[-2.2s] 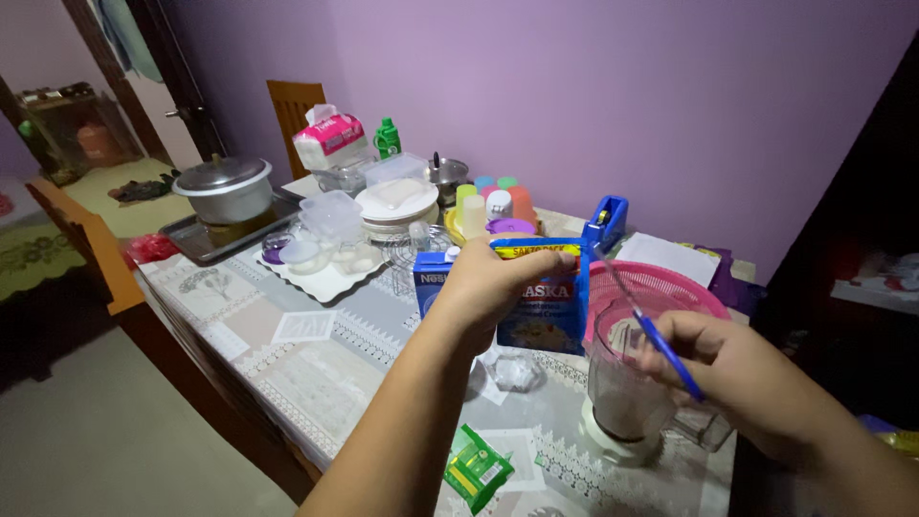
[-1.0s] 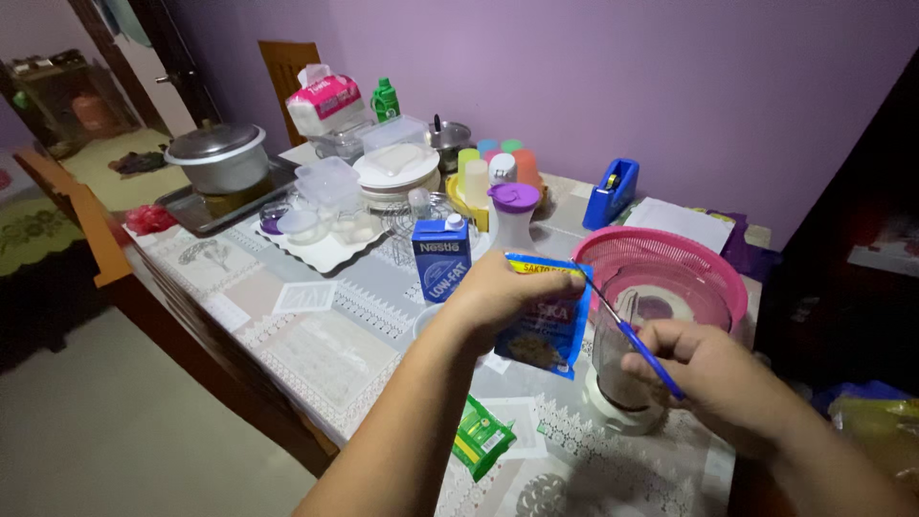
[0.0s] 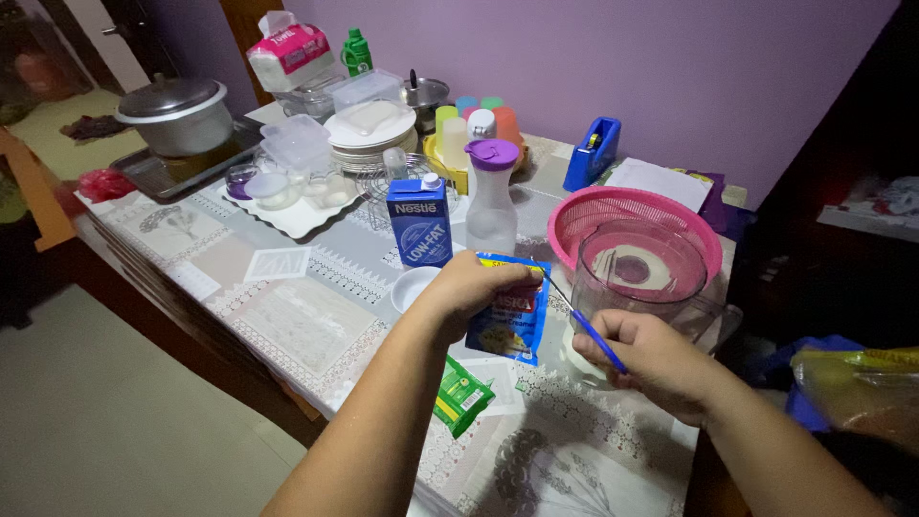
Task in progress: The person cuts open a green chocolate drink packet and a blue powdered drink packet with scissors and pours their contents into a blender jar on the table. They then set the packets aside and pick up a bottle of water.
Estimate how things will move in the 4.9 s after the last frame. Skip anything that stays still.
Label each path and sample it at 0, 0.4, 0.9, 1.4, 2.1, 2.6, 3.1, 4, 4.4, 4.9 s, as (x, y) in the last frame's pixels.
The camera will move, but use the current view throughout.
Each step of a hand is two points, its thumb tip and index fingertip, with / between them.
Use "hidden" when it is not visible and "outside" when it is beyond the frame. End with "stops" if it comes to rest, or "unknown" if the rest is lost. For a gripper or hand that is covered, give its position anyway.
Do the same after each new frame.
blue Alaska drink packet: (508, 309) (508, 318) (509, 320) (509, 322) (499, 310) (498, 318) (485, 329) (486, 348) (486, 345) (508, 226)
blue-handled scissors: (579, 316) (577, 326) (578, 331) (576, 333) (558, 308) (554, 313) (531, 347) (526, 370) (528, 388) (527, 387)
left hand: (534, 276)/(533, 280) (533, 285)/(536, 287) (534, 288)/(537, 293) (532, 291)/(533, 293) (524, 279)/(526, 282) (525, 289)/(527, 289) (500, 304)/(498, 305) (495, 329)/(496, 325) (497, 330)/(498, 326) (509, 208)/(517, 197)
right hand: (578, 341)/(590, 357) (574, 353)/(594, 365) (576, 354)/(595, 372) (575, 353)/(592, 371) (558, 332)/(573, 347) (553, 335)/(572, 353) (535, 362)/(526, 376) (528, 397)/(539, 391) (537, 427)/(548, 402) (555, 257)/(497, 291)

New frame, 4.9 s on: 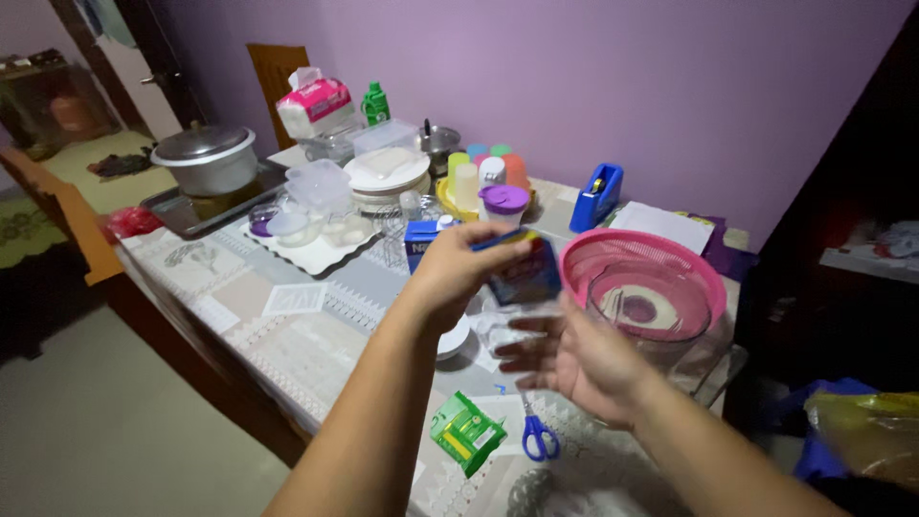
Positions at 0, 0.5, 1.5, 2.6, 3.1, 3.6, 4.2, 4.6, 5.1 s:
blue Alaska drink packet: (520, 267) (667, 223) (713, 200) (706, 193) (706, 192) (708, 190) stops
left hand: (521, 250)/(528, 240) (636, 229)/(663, 192) (662, 200)/(659, 186) (662, 205)/(654, 189) (661, 207)/(656, 191) (662, 206)/(656, 190) stops
right hand: (564, 296)/(509, 327) (700, 210)/(675, 213) (740, 200)/(730, 191) (711, 216)/(711, 202) (712, 213)/(713, 200) (710, 212)/(713, 201) (710, 200)/(715, 196) stops

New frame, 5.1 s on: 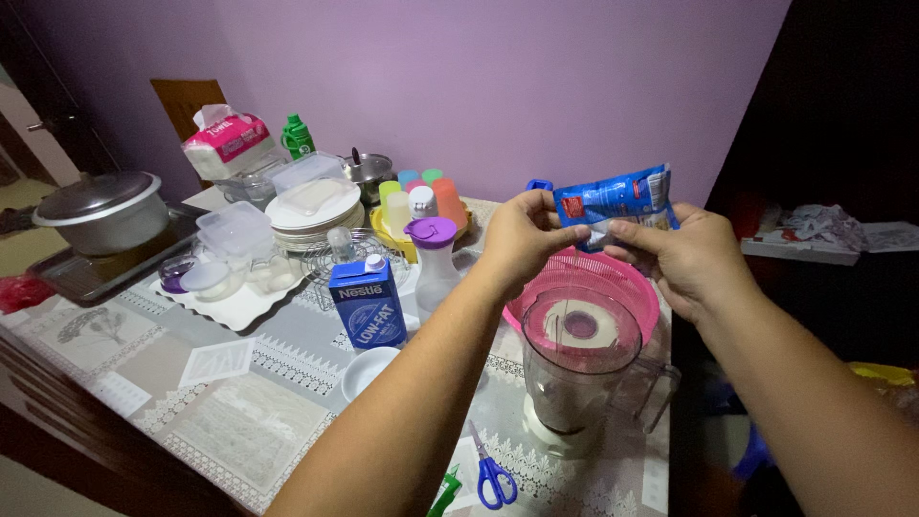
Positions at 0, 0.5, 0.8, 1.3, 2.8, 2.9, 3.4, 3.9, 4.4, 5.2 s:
left hand: (584, 231)/(571, 214) (590, 228)/(579, 207) (594, 229)/(579, 211) (593, 230)/(581, 207) (596, 250)/(584, 222) (598, 250)/(585, 221) (595, 253)/(580, 224) (600, 253)/(584, 220) (599, 254)/(582, 222) (604, 238)/(588, 222)

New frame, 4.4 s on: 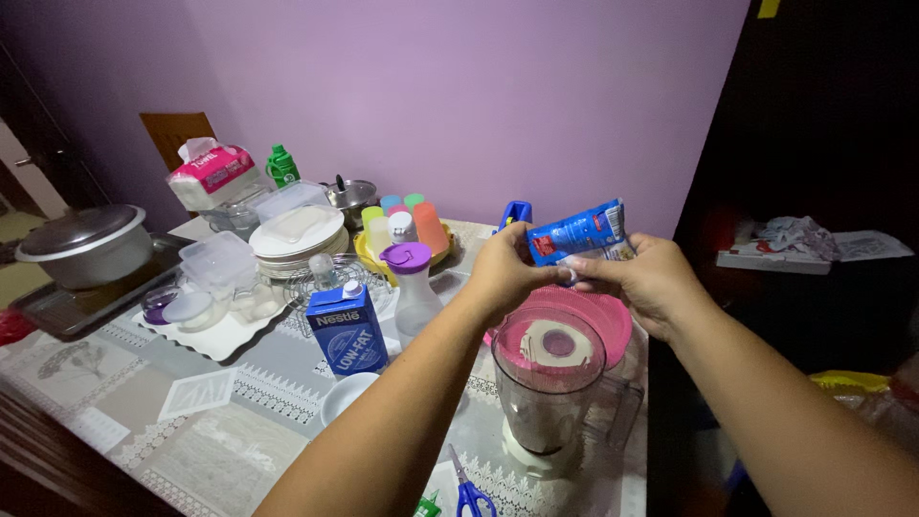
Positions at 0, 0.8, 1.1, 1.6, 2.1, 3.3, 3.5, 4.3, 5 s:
left hand: (565, 276)/(548, 245) (568, 260)/(553, 245) (563, 266)/(545, 241) (566, 271)/(552, 240) (560, 261)/(541, 227) (566, 269)/(551, 247) stops
right hand: (581, 260)/(586, 252) (584, 259)/(591, 247) (580, 263)/(589, 246) (578, 269)/(583, 251) (581, 248)/(587, 246) (583, 257)/(587, 250) (583, 259)/(586, 251) (575, 277)/(579, 263) (582, 260)/(581, 260)

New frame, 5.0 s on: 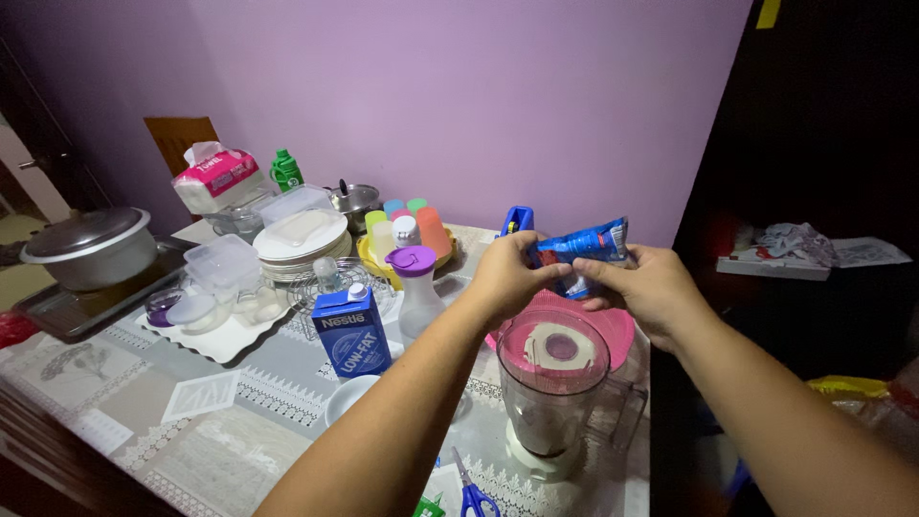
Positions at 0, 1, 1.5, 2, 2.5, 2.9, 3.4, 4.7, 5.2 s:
right hand: (585, 264)/(584, 264) (585, 285)/(582, 275) (593, 251)/(588, 262) (589, 264)/(589, 266) stops

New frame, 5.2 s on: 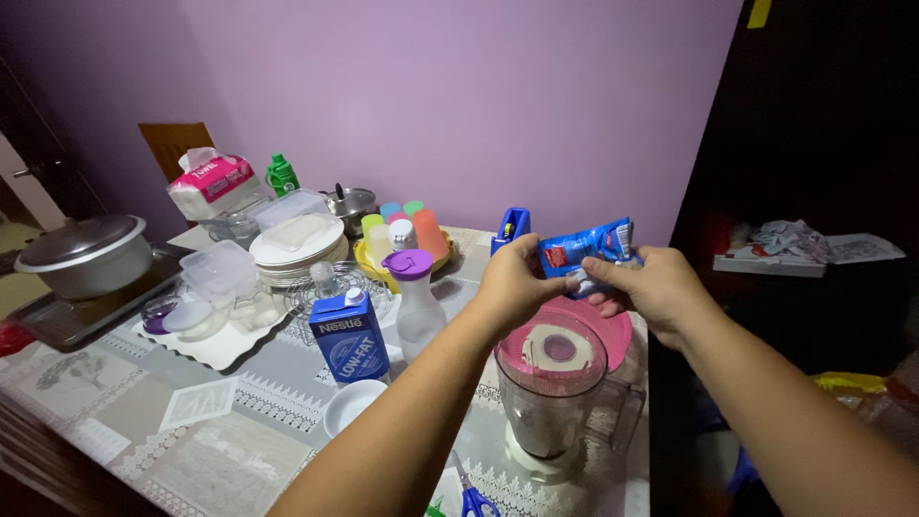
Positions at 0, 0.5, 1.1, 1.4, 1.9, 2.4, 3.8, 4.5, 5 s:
left hand: (576, 284)/(558, 262) (578, 281)/(558, 258) (568, 253)/(551, 261) (571, 252)/(555, 259) (572, 250)/(557, 253) (572, 252)/(562, 246) (581, 271)/(568, 247) (576, 265)/(561, 250) (573, 265)/(560, 248)
right hand: (590, 264)/(592, 274) (587, 279)/(592, 273) (597, 249)/(597, 255) (600, 243)/(593, 255) (592, 246)/(591, 258) (591, 257)/(590, 259) stops

